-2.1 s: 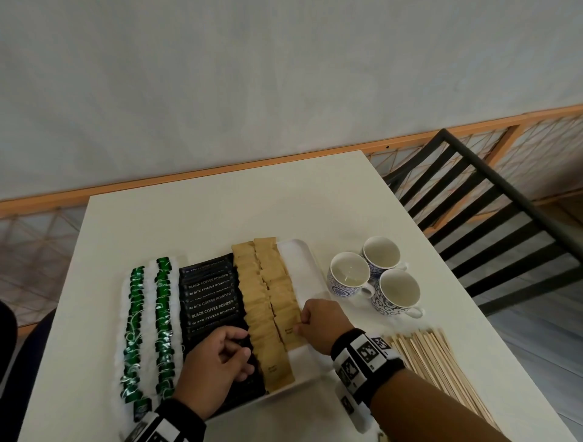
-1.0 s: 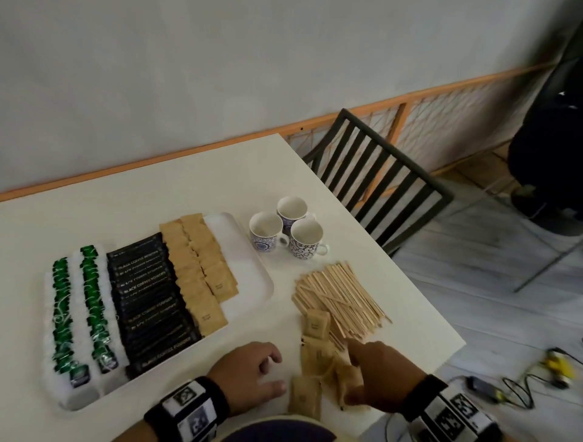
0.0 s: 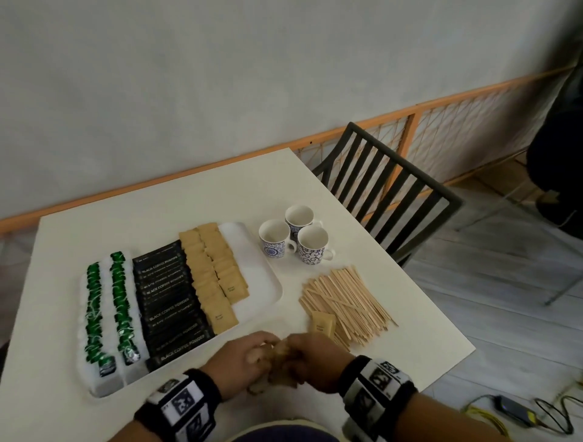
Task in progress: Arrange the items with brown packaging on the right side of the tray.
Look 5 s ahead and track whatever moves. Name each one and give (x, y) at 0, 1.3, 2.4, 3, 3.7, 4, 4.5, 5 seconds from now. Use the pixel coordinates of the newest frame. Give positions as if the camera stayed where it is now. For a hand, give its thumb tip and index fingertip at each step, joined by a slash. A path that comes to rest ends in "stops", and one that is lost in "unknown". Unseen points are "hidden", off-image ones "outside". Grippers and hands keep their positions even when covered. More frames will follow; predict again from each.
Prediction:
bunch of brown paper packets: (271, 359) (178, 328) (195, 341) (188, 339) (194, 325) (195, 322) (207, 309) (236, 296)
left hand: (270, 364)/(286, 351) (175, 316)/(178, 328) (202, 318)/(207, 325) (193, 320)/(198, 321) (194, 332)/(196, 306) (193, 331)/(195, 305) (204, 325)/(208, 300) (209, 315)/(206, 309)
right hand: (287, 366)/(284, 358) (242, 283)/(238, 277) (228, 292)/(232, 290) (239, 295)/(242, 287) (241, 308)/(239, 295) (239, 301)/(238, 288) (212, 320)/(219, 314) (242, 290)/(254, 300)

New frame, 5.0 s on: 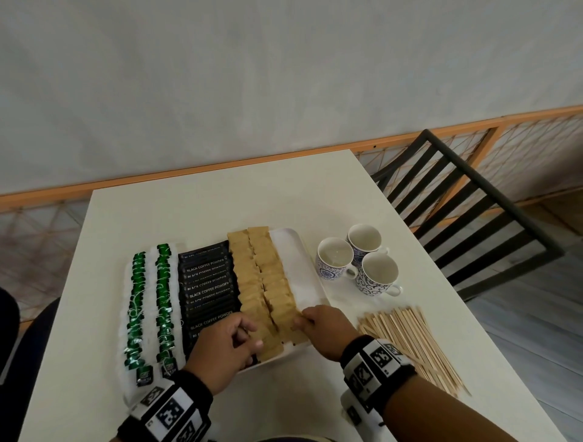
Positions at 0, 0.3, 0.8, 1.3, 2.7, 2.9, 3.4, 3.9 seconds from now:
small stack of brown paper packets: hidden hidden (369, 368) (382, 376) (299, 358) (268, 382) (225, 367) (234, 368)
brown paper packet: (364, 417) (364, 417) (364, 417) (365, 411) (335, 390) (295, 386) (248, 392) (258, 351)
left hand: (259, 343)/(256, 336) (247, 349)/(249, 341) (239, 355)/(239, 346) (296, 387)/(294, 384) (306, 365)/(313, 348) (264, 364)/(281, 368) (237, 374)/(236, 394) (243, 348)/(241, 368)
right hand: (294, 316)/(309, 333) (293, 326)/(304, 328) (316, 326)/(317, 310) (364, 430)/(371, 393) (342, 391)/(346, 389) (306, 386)/(308, 378) (247, 394)/(258, 395) (269, 349)/(277, 354)

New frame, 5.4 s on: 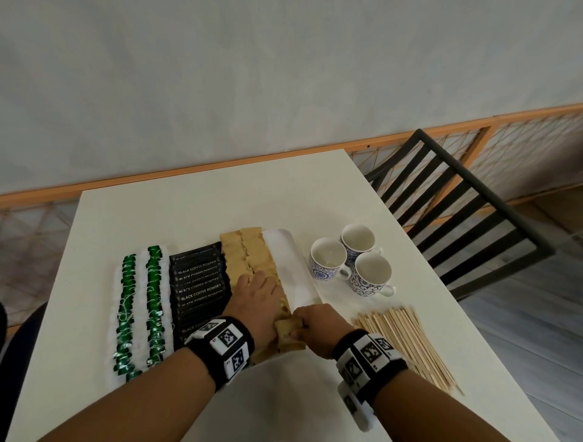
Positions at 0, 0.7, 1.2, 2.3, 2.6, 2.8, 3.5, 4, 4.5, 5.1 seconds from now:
small stack of brown paper packets: hidden (256, 300) (280, 313) (286, 331) (283, 332) (284, 333) (278, 339) stops
left hand: (277, 317)/(276, 288) (255, 310)/(262, 282) (274, 320)/(280, 296) (267, 310)/(280, 302) (270, 308)/(282, 300) (274, 302)/(275, 299) (245, 323)/(235, 300) (245, 319)/(238, 302) stops
right hand: (297, 328)/(300, 332) (287, 320)/(292, 310) (275, 331)/(288, 327) (296, 329)/(303, 334) (298, 331)/(298, 330) (287, 327)/(298, 313) (285, 307)/(289, 293) (280, 292)/(285, 281) (273, 274)/(281, 266) (267, 269)/(271, 271)

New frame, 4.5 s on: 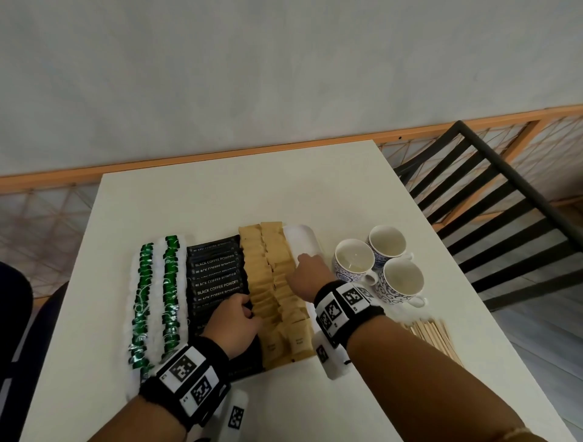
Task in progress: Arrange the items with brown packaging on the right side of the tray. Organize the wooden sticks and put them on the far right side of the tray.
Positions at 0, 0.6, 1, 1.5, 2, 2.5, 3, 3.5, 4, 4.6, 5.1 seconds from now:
white plastic tray: (233, 305) (233, 305) (233, 305) (233, 311) (226, 312) (228, 319) stops
bundle of wooden stir sticks: (430, 334) (430, 334) (430, 334) (430, 334) (430, 334) (451, 389) (453, 386) (465, 387) (452, 367) (362, 371) (304, 370)
left hand: (260, 317)/(249, 296) (263, 317)/(251, 299) (211, 323)/(215, 315) (125, 395)/(116, 391) (115, 384)/(106, 395) (145, 389)/(127, 384) (160, 400)/(147, 390) (215, 394)/(216, 390) (312, 381)/(313, 375) (355, 312)/(346, 309) (299, 274)/(317, 289)
right hand: (293, 274)/(301, 264) (287, 267)/(290, 270) (315, 293)/(312, 283) (349, 325)/(342, 315) (363, 343)/(369, 327) (404, 362)/(437, 346) (416, 360)/(428, 348) (422, 349)/(430, 346) (398, 337)/(409, 333) (296, 337)/(296, 322) (285, 324)/(289, 274)

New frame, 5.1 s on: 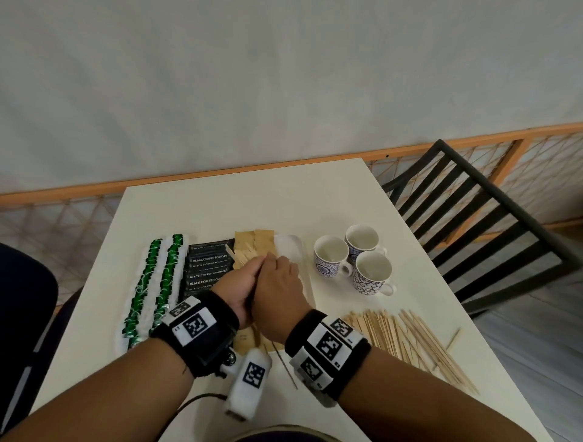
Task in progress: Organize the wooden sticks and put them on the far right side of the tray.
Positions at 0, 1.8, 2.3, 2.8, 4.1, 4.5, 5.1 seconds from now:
bundle of wooden stir sticks: (259, 305) (252, 374) (248, 364) (239, 347) hidden hidden hidden
right hand: (261, 297)/(268, 257) (260, 385)/(238, 345) unknown

